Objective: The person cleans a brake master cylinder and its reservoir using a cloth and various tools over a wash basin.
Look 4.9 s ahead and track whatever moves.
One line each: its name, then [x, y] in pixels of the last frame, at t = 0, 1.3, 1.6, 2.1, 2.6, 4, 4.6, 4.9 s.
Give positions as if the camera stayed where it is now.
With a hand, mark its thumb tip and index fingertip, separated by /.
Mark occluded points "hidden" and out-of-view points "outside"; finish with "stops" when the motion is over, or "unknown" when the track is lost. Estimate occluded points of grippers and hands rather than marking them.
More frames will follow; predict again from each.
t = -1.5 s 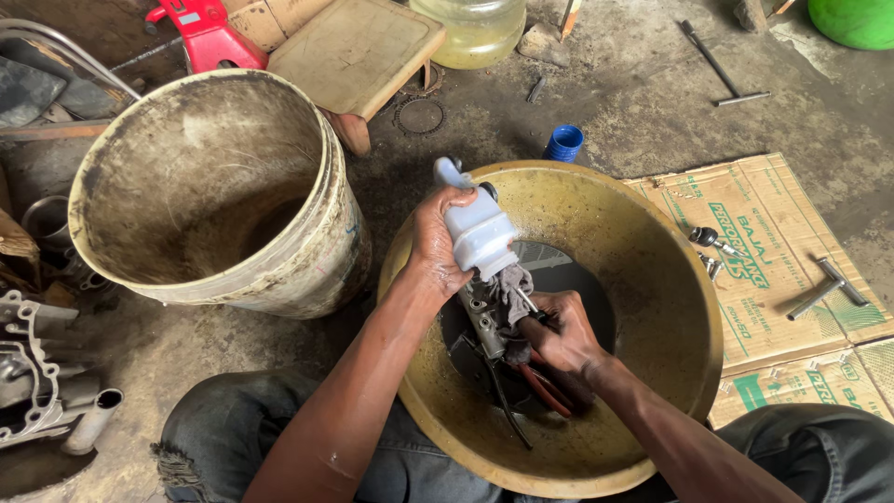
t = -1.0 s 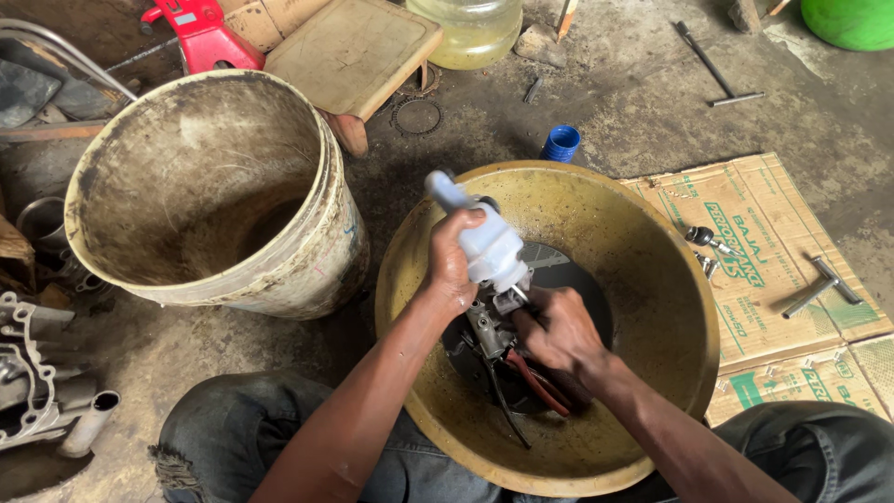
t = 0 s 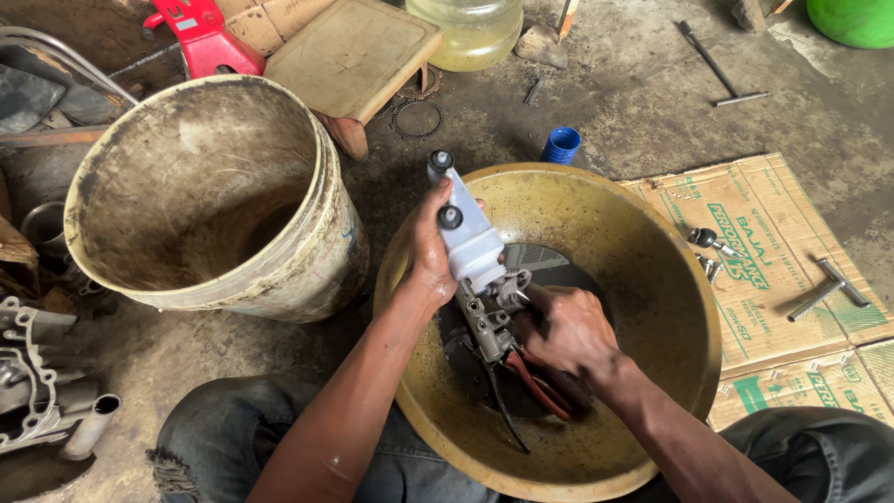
white plastic brake fluid reservoir: [468, 238] [445, 229] [451, 229] [465, 227] [486, 247] [488, 253] [511, 259] [488, 259]
green-handled screwdriver: [524, 296] [552, 300] [545, 279] [579, 241] [616, 227] [518, 259] [492, 283] [515, 268]
grey cleaning cloth: [511, 289] [551, 320] [548, 327] [571, 305] [559, 271] [522, 268] [549, 270] [521, 295]
left hand: [443, 185]/[464, 190] [398, 193]/[462, 206] [427, 189]/[474, 201] [433, 201]/[491, 216] [445, 215]/[498, 226] [449, 224]/[507, 244] [503, 227]/[516, 252] [469, 222]/[509, 252]
right hand: [527, 317]/[520, 296] [579, 346]/[570, 324] [542, 312]/[546, 304] [563, 296]/[582, 286] [589, 253]/[606, 245] [535, 276]/[518, 244] [518, 324]/[537, 307] [531, 297]/[533, 260]

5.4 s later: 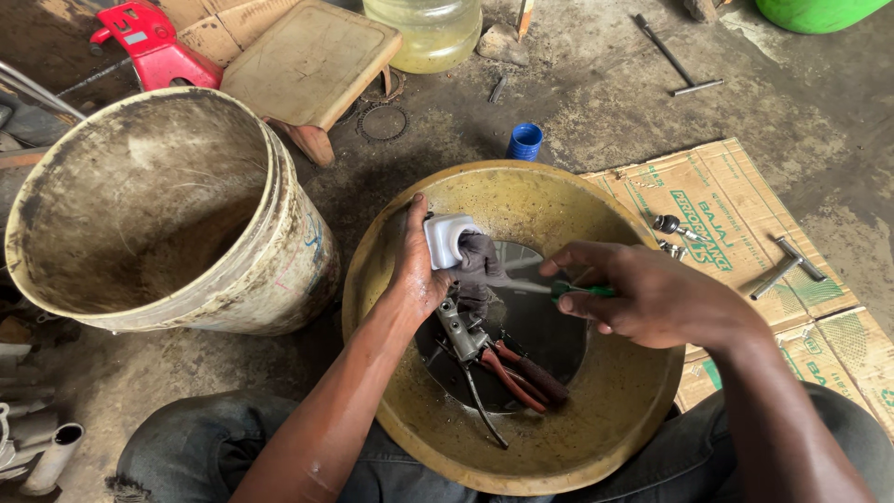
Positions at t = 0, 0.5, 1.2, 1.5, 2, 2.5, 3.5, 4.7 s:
white plastic brake fluid reservoir: [447, 240] [453, 237] [449, 228] [458, 236] [444, 232] [465, 245] [474, 246] [429, 222]
green-handled screwdriver: [548, 289] [549, 258] [526, 251] [517, 255] [521, 263] [509, 253] [530, 257] [533, 247]
grey cleaning cloth: [476, 271] [483, 272] [488, 270] [496, 280] [484, 273] [486, 291] [509, 295] [474, 247]
left hand: [418, 199]/[450, 213] [427, 195]/[461, 219] [428, 191]/[443, 200] [434, 199]/[463, 218] [408, 196]/[451, 213] [447, 207]/[475, 224] [471, 247]/[470, 213] [410, 204]/[424, 199]
right hand: [570, 311]/[556, 281] [586, 269]/[568, 253] [537, 261]/[533, 242] [523, 269]/[516, 249] [533, 273]/[524, 262] [500, 265]/[499, 257] [525, 268]/[526, 248] [550, 257]/[557, 254]

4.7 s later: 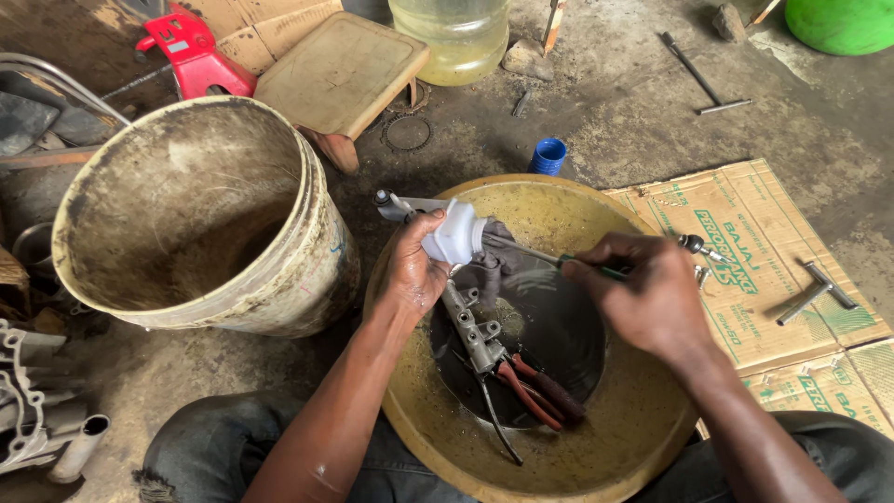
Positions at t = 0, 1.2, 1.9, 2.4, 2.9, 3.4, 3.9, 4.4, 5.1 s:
white plastic brake fluid reservoir: [450, 231] [484, 256] [470, 254] [477, 260] [489, 242] [481, 257] [492, 249] [476, 254] [474, 258]
green-handled screwdriver: [555, 260] [560, 311] [517, 321] [516, 292] [544, 298] [511, 301] [528, 287] [519, 313] [519, 294]
grey cleaning cloth: [494, 257] [526, 295] [507, 315] [511, 292] [526, 282] [503, 294] [518, 283] [507, 302] [513, 294]
left hand: [433, 212]/[446, 207] [481, 256]/[489, 240] [453, 253]/[449, 226] [482, 231]/[480, 246] [477, 262]/[469, 225] [491, 243]/[495, 238] [469, 239]/[476, 242] [483, 278]/[502, 251] [479, 280]/[484, 230]
right hand: [572, 271]/[579, 268] [534, 285]/[526, 281] [511, 291]/[516, 325] [517, 303]/[529, 302] [535, 266]/[539, 305] [509, 291]/[508, 319] [517, 296]/[519, 288] [515, 293]/[517, 307] [528, 303]/[513, 295]

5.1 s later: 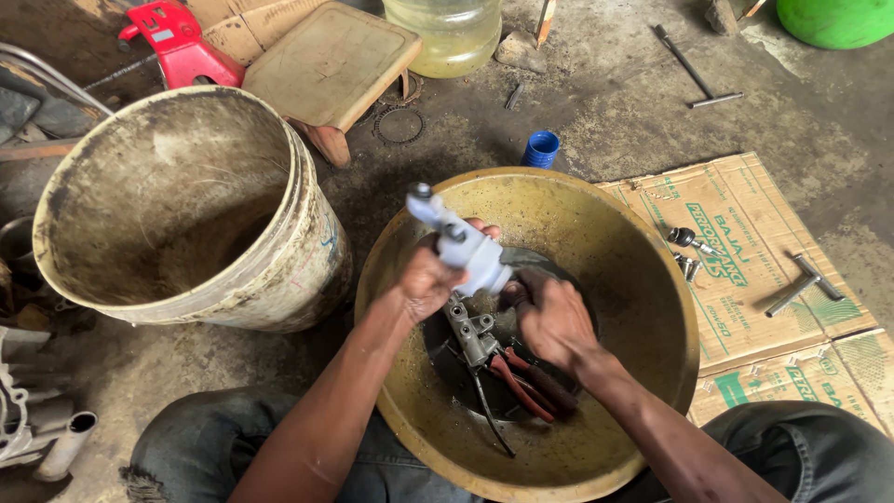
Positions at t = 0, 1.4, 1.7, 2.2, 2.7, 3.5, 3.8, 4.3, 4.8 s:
white plastic brake fluid reservoir: [469, 253] [493, 247] [478, 264] [500, 245] [476, 256] [474, 257] [489, 253] [471, 247] [469, 238]
green-handled screwdriver: [514, 289] [533, 283] [512, 290] [534, 283] [506, 305] [514, 303] [520, 295] [509, 301] [503, 298]
grey cleaning cloth: [508, 289] [524, 280] [525, 280] [528, 280] hidden hidden hidden hidden [493, 281]
left hand: [474, 275]/[480, 225] [471, 232]/[473, 239] [487, 248]/[490, 249] [481, 255]/[482, 246] [463, 263]/[489, 229] [485, 260]/[491, 230] [481, 246]/[480, 226] [483, 239]/[481, 228] [471, 210]/[479, 210]
right hand: [523, 298]/[509, 290] [519, 285]/[532, 281] [516, 298]/[520, 298] [537, 263]/[538, 284] [516, 295]/[513, 314] [520, 284]/[504, 309] [530, 284]/[508, 310] [519, 293]/[506, 306] [516, 294]/[490, 309]

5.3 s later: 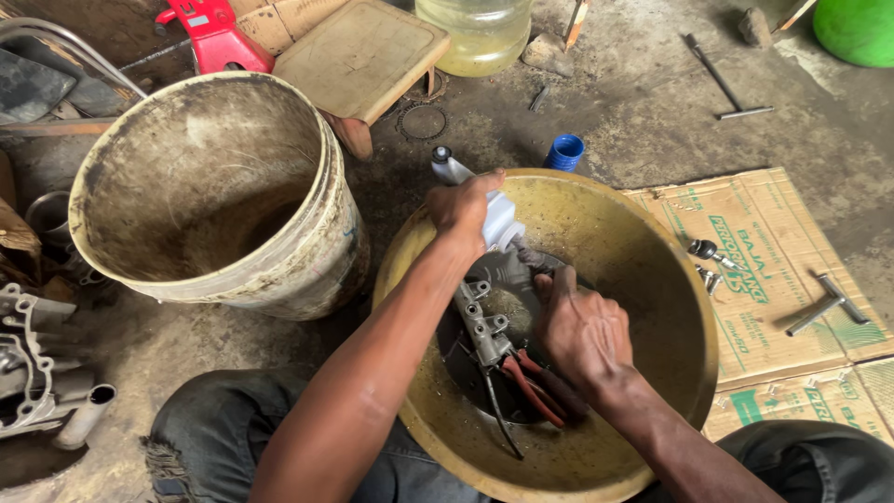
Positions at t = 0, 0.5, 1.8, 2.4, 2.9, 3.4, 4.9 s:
white plastic brake fluid reservoir: [492, 217] [465, 174] [500, 233] [503, 225] [476, 234] [466, 237] [494, 249]
green-handled screwdriver: [542, 274] [578, 288] [597, 324] [611, 305] [622, 282] [620, 280] [618, 227]
grey cleaning cloth: [528, 257] [528, 250] [548, 328] [547, 299] [547, 265] [544, 259] [564, 314]
left hand: [499, 176]/[490, 184] [469, 131]/[462, 141] [514, 240]/[498, 181] [509, 252]/[494, 181] [468, 194]/[499, 207] [460, 198]/[482, 203] [476, 205]/[502, 230]
right hand: [550, 280]/[560, 300] [591, 289]/[590, 295] [595, 345]/[600, 306] [603, 320]/[609, 297] [612, 296]/[627, 274] [617, 291]/[624, 280] [586, 255]/[586, 282]

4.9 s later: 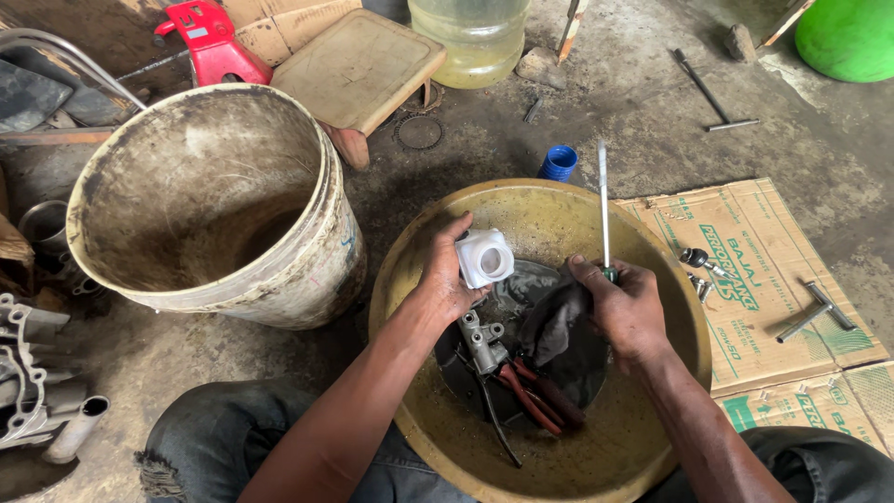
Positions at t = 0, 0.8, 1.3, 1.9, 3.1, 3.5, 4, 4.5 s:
white plastic brake fluid reservoir: [485, 257] [469, 269] [473, 246] [484, 240] [458, 223] [475, 234] [492, 245] [477, 234]
green-handled screwdriver: [605, 235] [572, 257] [592, 277] [553, 285] [563, 271] [555, 279] stops
grey cleaning cloth: [555, 321] [494, 280] [507, 282] [511, 291] [494, 280] [499, 289] [519, 295] [502, 282]
left hand: [467, 214]/[492, 238] [473, 216]/[504, 238] [462, 210]/[475, 219] [485, 216]/[470, 200] [453, 199]/[424, 186] [471, 206]/[450, 191] [489, 215]/[472, 208] [465, 202]/[464, 206]
right hand: [574, 263]/[575, 289] [605, 296]/[595, 262] [618, 300]/[609, 279] [553, 298]/[560, 277] [582, 292]/[586, 278] [563, 294]/[568, 278] [565, 294]/[569, 281] [571, 294]/[571, 282]

